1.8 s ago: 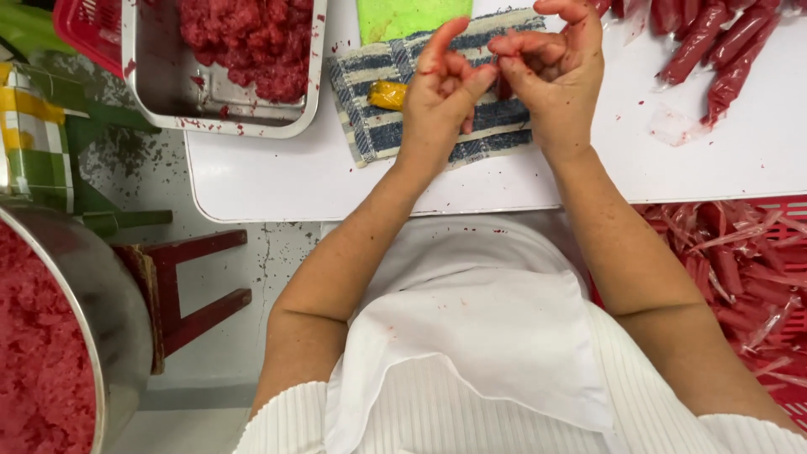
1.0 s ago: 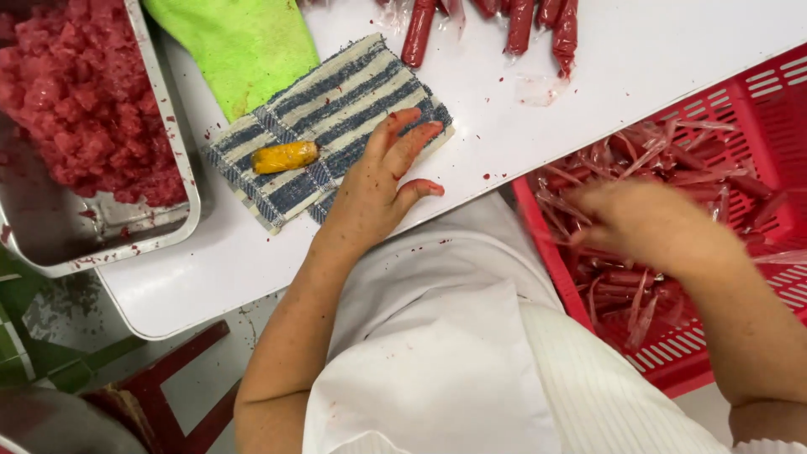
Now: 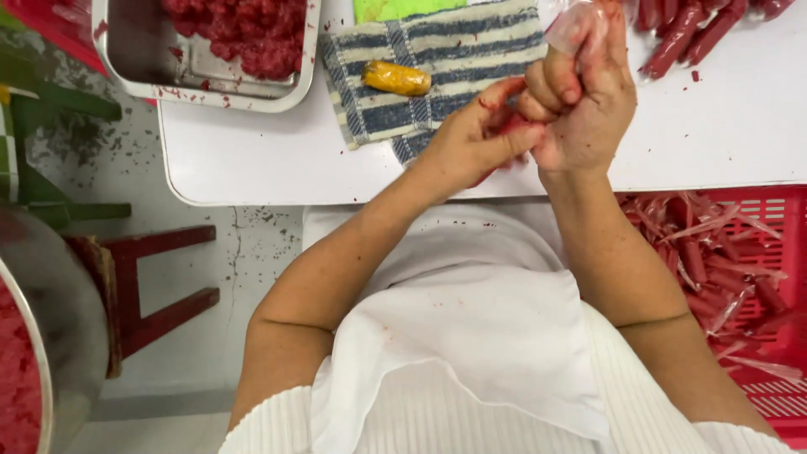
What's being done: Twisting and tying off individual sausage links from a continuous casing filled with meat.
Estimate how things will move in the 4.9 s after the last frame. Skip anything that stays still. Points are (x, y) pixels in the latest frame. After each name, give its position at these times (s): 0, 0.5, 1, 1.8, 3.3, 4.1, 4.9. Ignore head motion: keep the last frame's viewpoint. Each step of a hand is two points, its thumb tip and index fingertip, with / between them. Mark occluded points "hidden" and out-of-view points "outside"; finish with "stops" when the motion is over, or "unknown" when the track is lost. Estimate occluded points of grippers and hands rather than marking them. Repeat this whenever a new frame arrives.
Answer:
red sausage in clear casing: (514, 127) (455, 147) (403, 175) (285, 245) (474, 127) (463, 200) (482, 119)
left hand: (537, 122)/(531, 63) (469, 153)/(441, 168) (409, 186)/(382, 198) (291, 247)/(276, 253) (428, 124)/(455, 100) (470, 173)/(475, 173) (482, 129)/(474, 123)
right hand: (598, 25)/outside (467, 126)/(467, 112) (430, 123)/(445, 136) outside (488, 113)/(476, 126) (500, 183)/(501, 177) (487, 116)/(480, 128)

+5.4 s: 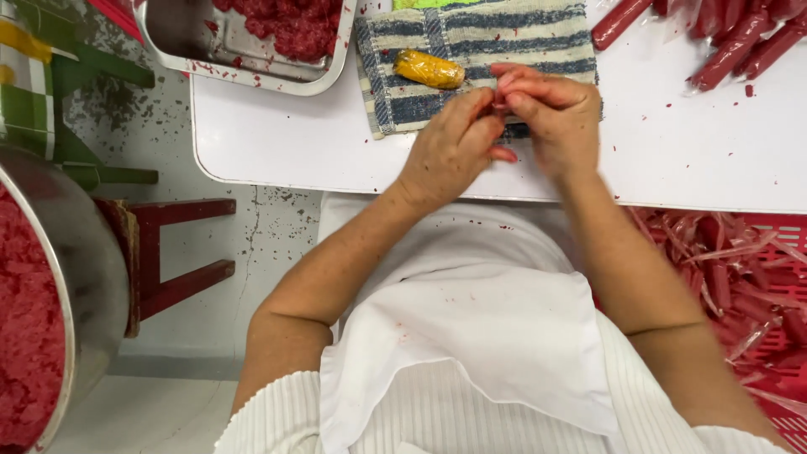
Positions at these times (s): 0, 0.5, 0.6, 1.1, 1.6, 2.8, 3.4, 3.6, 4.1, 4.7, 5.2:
red sausage in clear casing: (503, 106) (498, 108) (509, 104) (604, 195) hidden hidden hidden hidden hidden hidden hidden
red sausage in clear casing: (620, 20) (620, 20) (620, 20) (620, 20) (667, 40) (426, 169) (288, 240) (263, 246) (411, 122) (535, 128) (504, 196)
left hand: (517, 146)/(497, 117) (484, 92)/(486, 90) (466, 88)/(481, 47) (618, 70)/(613, 68) (638, 62)/(631, 41) (442, 179)/(408, 190) (304, 235)/(303, 244) (279, 243)/(291, 241) (410, 125)/(389, 57) (406, 100)/(432, 88) (467, 180)/(468, 180)
right hand: (511, 104)/(508, 96) (499, 100)/(484, 95) (505, 95)/(476, 100) (607, 195)/(583, 198) (626, 158)/(660, 91) (468, 124)/(483, 139) (304, 60)/(282, 46) (282, 31)/outside (439, 109)/(437, 130) (524, 132)/(530, 135) (510, 191)/(498, 198)

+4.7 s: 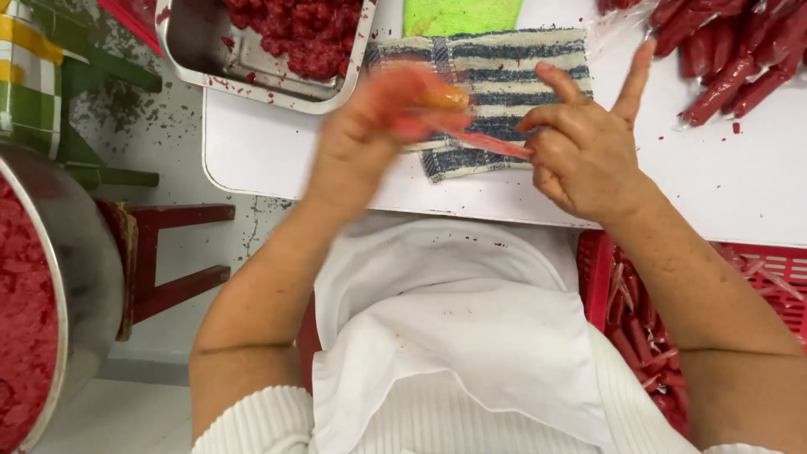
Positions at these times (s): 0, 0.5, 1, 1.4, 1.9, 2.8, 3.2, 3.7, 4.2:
red sausage in clear casing: (536, 154) (505, 215) (503, 106) (512, 144) (485, 121) hidden hidden hidden hidden
red sausage in clear casing: hidden hidden hidden hidden hidden outside (563, 116) (415, 162) (375, 174)
left hand: (417, 123)/(442, 113) (470, 198)/(470, 198) (515, 126)/(510, 151) (525, 187)/(515, 134) (488, 133)/(471, 89) (715, 23)/outside (605, 77)/(608, 121) (432, 155)/(402, 175) (388, 159)/(370, 173)
right hand: (525, 156)/(530, 159) (511, 211)/(499, 217) (527, 124)/(529, 116) (531, 144)/(514, 153) (486, 119)/(517, 96) (700, 232)/(699, 201) (714, 115)/(687, 105) (449, 124)/(451, 127) (428, 118)/(432, 145)

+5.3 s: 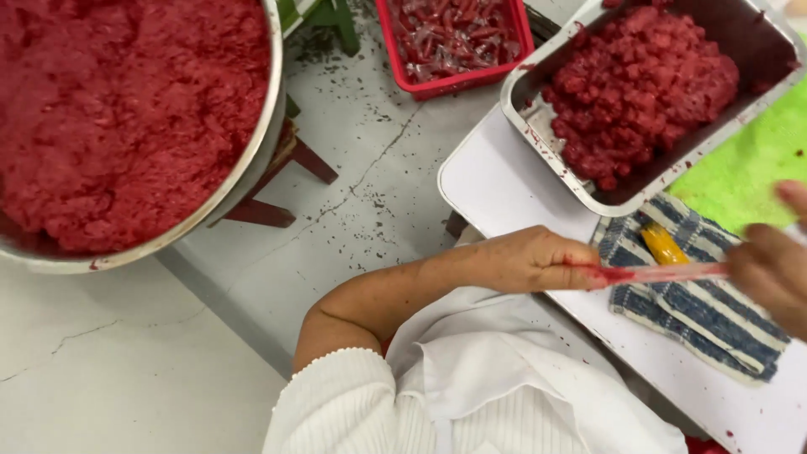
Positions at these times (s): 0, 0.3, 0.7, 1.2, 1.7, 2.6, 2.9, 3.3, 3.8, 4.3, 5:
red sausage in clear casing: (583, 274) (543, 271) (642, 308) (780, 336) (739, 380) (727, 343) (698, 330) (672, 341) (731, 313) (743, 336) (759, 341)
left hand: (595, 287)/(581, 294) (547, 260)/(559, 272) (683, 286)/(677, 286) outside unknown
right hand: (732, 268)/(738, 261) (717, 116)/(710, 76) (758, 285)/(744, 297) (790, 335)/(776, 348) (773, 370)/(762, 383) (703, 322)/(703, 332) (657, 348)/(644, 340) (722, 361)/(726, 353) (740, 354)/(718, 351) (741, 340)/(730, 340) (752, 326)/outside

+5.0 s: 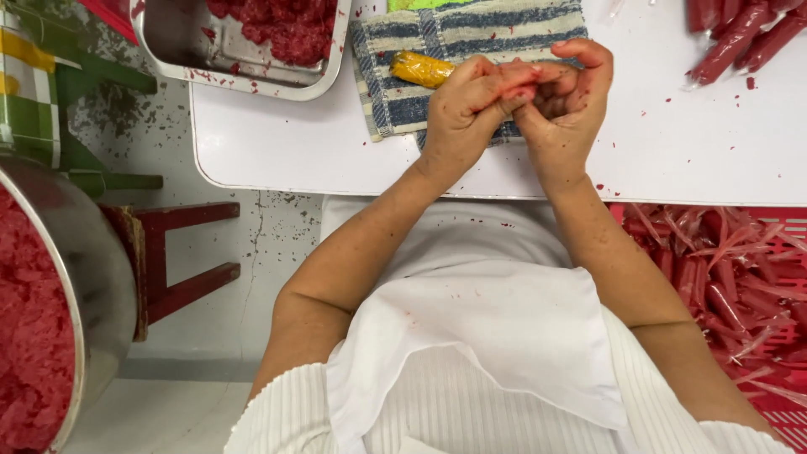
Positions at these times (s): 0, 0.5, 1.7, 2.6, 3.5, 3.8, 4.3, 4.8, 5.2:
red sausage in clear casing: (530, 96) (567, 189) hidden hidden hidden hidden hidden hidden hidden
red sausage in clear casing: (729, 47) (729, 47) (529, 130) (435, 158) (336, 155) (250, 230) (363, 181) (460, 137) (557, 114)
left hand: (525, 94)/(531, 67) (527, 77)/(527, 87) (515, 151)/(510, 102) (452, 166)/(434, 176) (352, 174)/(338, 180) (293, 234)/(301, 238) (402, 150)/(402, 151) (463, 64)/(476, 90) (456, 77)/(463, 55)
right hand: (509, 87)/(559, 54) (558, 183)/(540, 200) (657, 18)/(612, 43) (475, 141)/(473, 141) (351, 128)/(370, 118) outside (373, 105)/(379, 135) (480, 128)/(483, 156) (547, 102)/(541, 116)

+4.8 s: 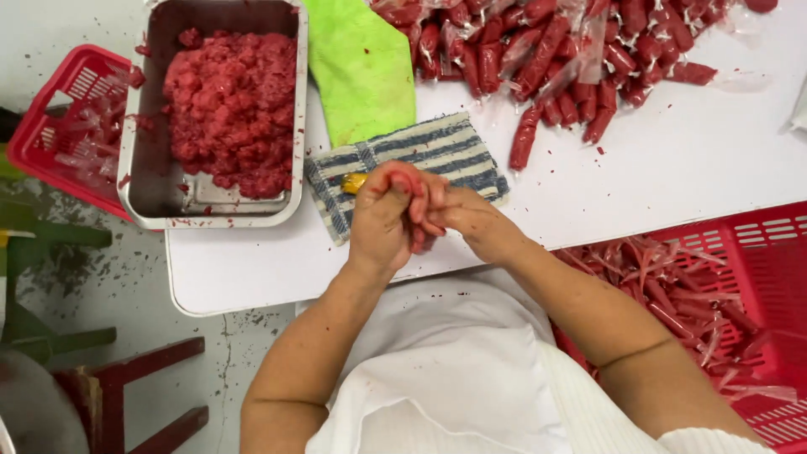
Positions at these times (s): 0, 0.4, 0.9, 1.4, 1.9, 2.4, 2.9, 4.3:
red sausage in clear casing: (417, 227) (482, 197) (446, 225) (466, 201) (445, 235) (458, 220) (446, 216) (429, 193)
left hand: (407, 178)/(420, 192) (405, 187)/(406, 171) (442, 261)/(426, 271) (442, 199)/(443, 202) (413, 200)/(416, 210) (373, 228)/(392, 229) (420, 255)/(434, 268) (441, 215)/(452, 213)
right hand: (430, 217)/(438, 237) (474, 189)/(473, 199) (466, 253)/(454, 259) (467, 217)/(449, 209) (471, 216)/(470, 234) (441, 222)/(448, 220) (422, 261)/(420, 252) (453, 193)/(448, 180)

